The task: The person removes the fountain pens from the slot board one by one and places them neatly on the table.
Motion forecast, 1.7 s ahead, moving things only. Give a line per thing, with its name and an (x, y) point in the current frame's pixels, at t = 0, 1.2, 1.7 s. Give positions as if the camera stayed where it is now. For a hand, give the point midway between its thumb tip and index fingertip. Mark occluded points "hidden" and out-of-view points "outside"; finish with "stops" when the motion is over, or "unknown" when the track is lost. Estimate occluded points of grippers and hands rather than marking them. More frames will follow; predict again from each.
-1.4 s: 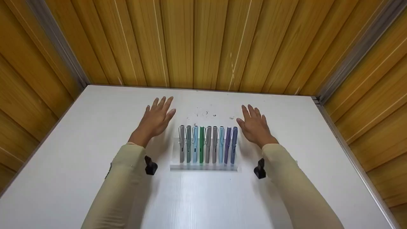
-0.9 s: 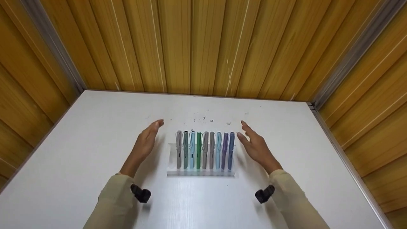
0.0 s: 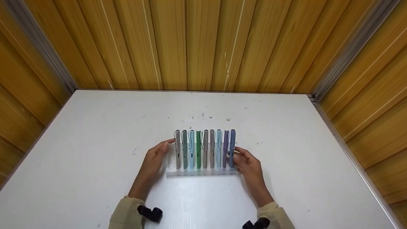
dark blue fountain pen: (232, 149) (233, 149) (244, 149)

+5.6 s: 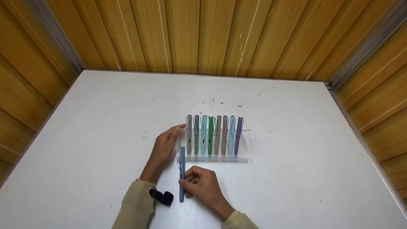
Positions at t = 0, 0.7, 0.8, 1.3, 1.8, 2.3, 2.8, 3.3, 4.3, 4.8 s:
dark blue fountain pen: (182, 174) (181, 185) stops
right hand: (184, 183) (183, 195) (183, 195) (184, 195) (183, 196) (194, 183) (228, 159) (247, 142) (241, 142) (243, 141)

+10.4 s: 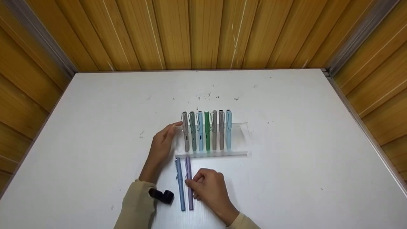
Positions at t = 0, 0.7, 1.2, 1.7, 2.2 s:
right hand: (192, 185) (234, 141) (235, 134) (232, 137) (236, 136)

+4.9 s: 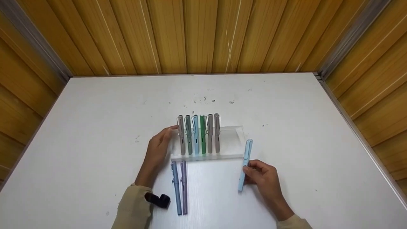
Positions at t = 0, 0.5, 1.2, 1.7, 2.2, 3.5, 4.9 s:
light blue fountain pen: (245, 165) (209, 166) (197, 180) (196, 188) (195, 188) stops
right hand: (246, 169) (211, 170) (199, 184) (200, 192) (200, 192) (221, 150) (221, 141)

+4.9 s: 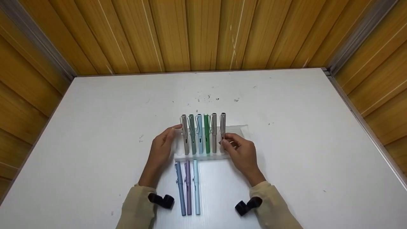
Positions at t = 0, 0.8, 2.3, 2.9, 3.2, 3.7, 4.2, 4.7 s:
gray fountain pen: (223, 133) (237, 131) (261, 144) (255, 148) (245, 151) (219, 157) (204, 160) (205, 165)
right hand: (226, 140) (239, 138) (262, 151) (256, 155) (245, 158) (221, 164) (207, 166) (207, 171)

